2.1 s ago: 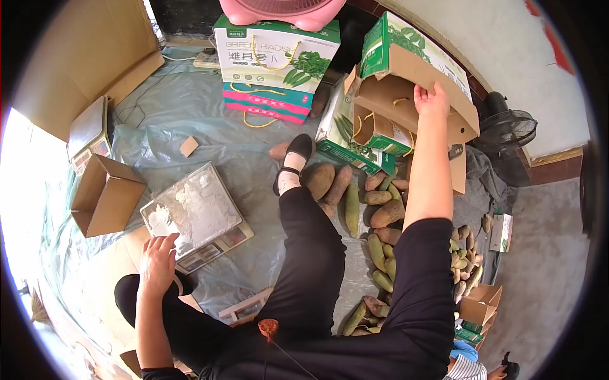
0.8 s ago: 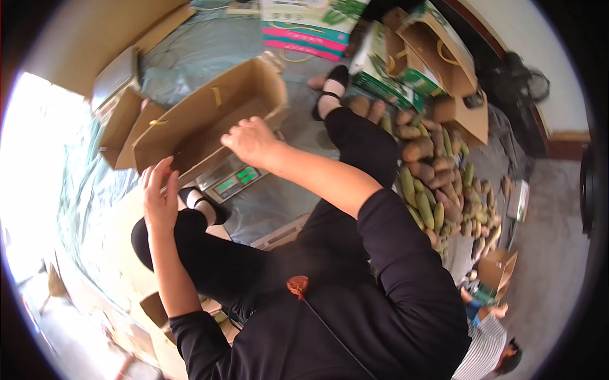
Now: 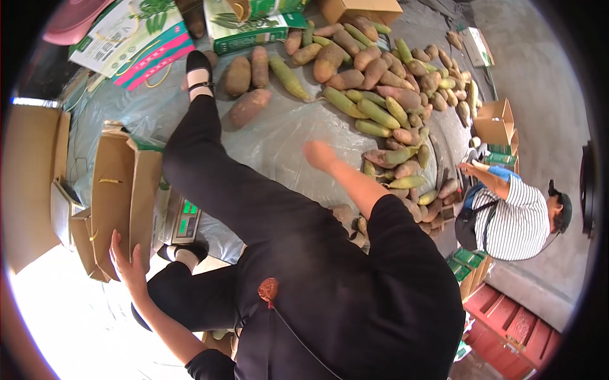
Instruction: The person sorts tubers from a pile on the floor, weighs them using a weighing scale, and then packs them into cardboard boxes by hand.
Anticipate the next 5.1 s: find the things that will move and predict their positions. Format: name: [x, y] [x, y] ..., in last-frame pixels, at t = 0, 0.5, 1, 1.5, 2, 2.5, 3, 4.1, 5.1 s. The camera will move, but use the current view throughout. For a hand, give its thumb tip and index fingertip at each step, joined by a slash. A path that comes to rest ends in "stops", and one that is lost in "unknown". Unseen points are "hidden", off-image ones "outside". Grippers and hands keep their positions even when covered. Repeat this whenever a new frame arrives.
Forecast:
green radish: [407, 182] [407, 182] [407, 182] [410, 181] [399, 151] [324, 116] [41, 236] hidden hidden
left hand: [133, 247]/[114, 230] [140, 236]/[134, 229] [139, 236]/[134, 228] [137, 238]/[132, 230] [140, 240]/[134, 233] [144, 242]/[139, 237] [144, 244]/[139, 238] [145, 237]/[140, 232] [143, 237]/[139, 233]
right hand: [306, 151]/[307, 151] [358, 196]/[358, 197] [379, 173]/[379, 176] [390, 179]/[387, 179] [392, 164]/[389, 171] [343, 101]/[349, 111] [21, 197]/[31, 195] [248, 88]/[247, 89] [303, 113]/[305, 103]

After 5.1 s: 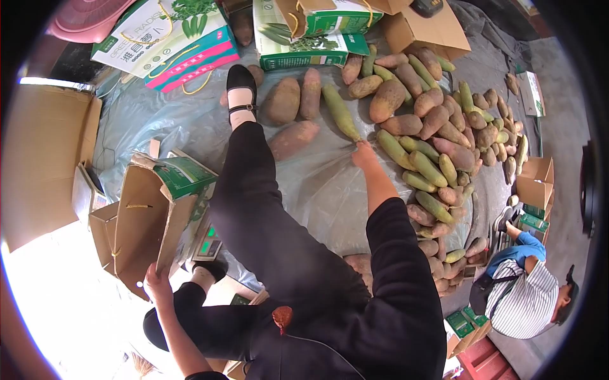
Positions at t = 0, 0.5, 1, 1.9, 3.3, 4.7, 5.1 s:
cardboard gift box with yellow handles: [157, 223] [150, 224] [144, 238] [145, 228] [155, 234] [147, 240] [145, 246]
long green radish: [340, 112] [337, 115] [361, 138] [134, 269] hidden [170, 241] [170, 241]
green radish: [400, 235] [400, 235] [400, 235] hidden [403, 229] [387, 204] [290, 155]
right hand: [351, 154]/[355, 143] [359, 127]/[359, 136] [368, 102]/[377, 121] [110, 276]/[117, 268] [396, 250]/[397, 246] [405, 191]/[403, 205] [270, 144]/[296, 179]

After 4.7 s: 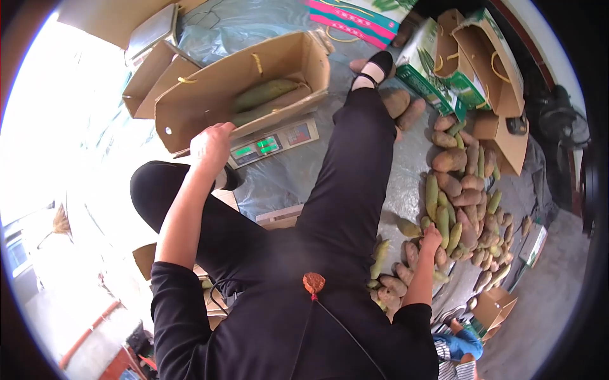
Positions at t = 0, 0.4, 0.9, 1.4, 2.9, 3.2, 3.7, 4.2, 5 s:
cardboard gift box with yellow handles: [243, 93] [235, 95] [230, 95] [231, 97] [255, 91] [254, 94] [263, 92] [243, 90] [218, 100]
green radish: [407, 227] [429, 133] [280, 65] [259, 99] hidden hidden hidden [282, 100] [282, 100]
green radish: [431, 196] [431, 196] [431, 196] [431, 196] [431, 196] [432, 189] [413, 200] [411, 189] [251, 38]
right hand: [433, 223]/[425, 232] [482, 121]/[473, 142] outside/[309, 15] [256, 81]/[257, 80] [409, 212]/[409, 212] [427, 197]/[435, 195] [421, 207]/[428, 193] [411, 200]/[420, 182] [244, 62]/[224, 21]

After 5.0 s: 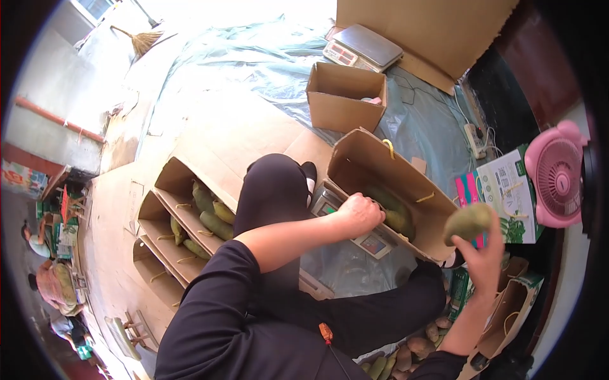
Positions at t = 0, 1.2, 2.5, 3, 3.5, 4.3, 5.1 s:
green radish: [468, 223] [383, 187] stops
cardboard box of brown tubers: [157, 274] [157, 274] [160, 284] [160, 280] [172, 290] [165, 291] [166, 290]
left hand: [368, 222]/[370, 218] [372, 221]/[372, 218] [172, 267]/[174, 270] [173, 262]/[173, 265] [165, 282]/[165, 285] [165, 265]/[162, 267] [203, 315]/[202, 316]
right hand: [459, 241]/[479, 207] [403, 243]/[402, 234] [405, 241]/[405, 236] [409, 234]/[410, 232] stops

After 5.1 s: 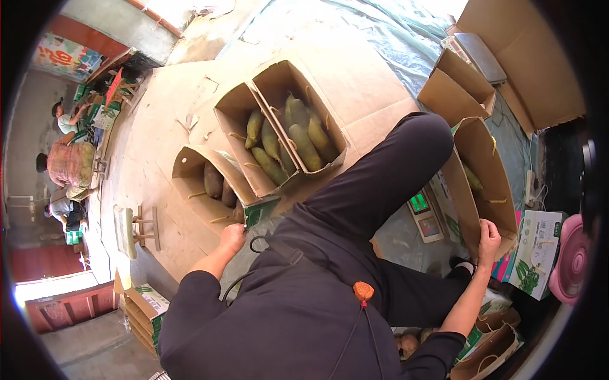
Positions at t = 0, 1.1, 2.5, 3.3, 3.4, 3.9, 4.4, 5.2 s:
cardboard box of brown tubers: [219, 190] [215, 196] [198, 204] stops
cardboard box of green radishes: [255, 141] [255, 141] [239, 179] [233, 184] [226, 169] stops
left hand: [245, 231]/[242, 231] [243, 159]/[238, 164] [269, 151]/[267, 152] [244, 175]/[254, 167] [247, 177]/[257, 169] [377, 169]/[396, 159] [369, 170]/[377, 155] [400, 127]/[405, 142]
right hand: [485, 221]/[481, 221] [484, 222]/[481, 221] [484, 222]/[481, 222] [485, 223]/[482, 222] [484, 224]/[481, 223] [486, 237]/[484, 234] stops

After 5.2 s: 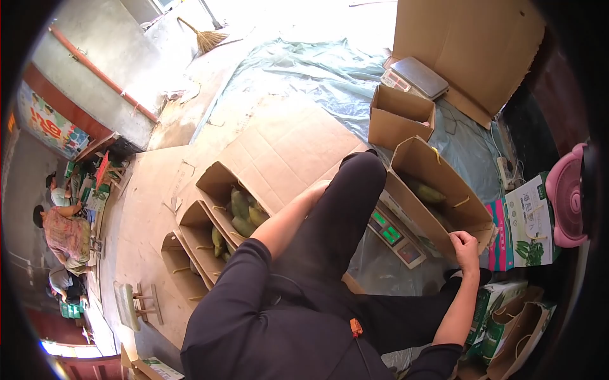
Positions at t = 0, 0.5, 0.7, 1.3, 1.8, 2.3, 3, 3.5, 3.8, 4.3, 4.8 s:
right hand: [453, 236]/[452, 237] [453, 236]/[452, 235] [453, 235]/[452, 234] [452, 236]/[452, 234] [454, 236]/[453, 234] [453, 235]/[452, 234] [465, 232]/[465, 228] [504, 291]/[504, 286] [404, 331]/[399, 335] [383, 354]/[380, 354] outside

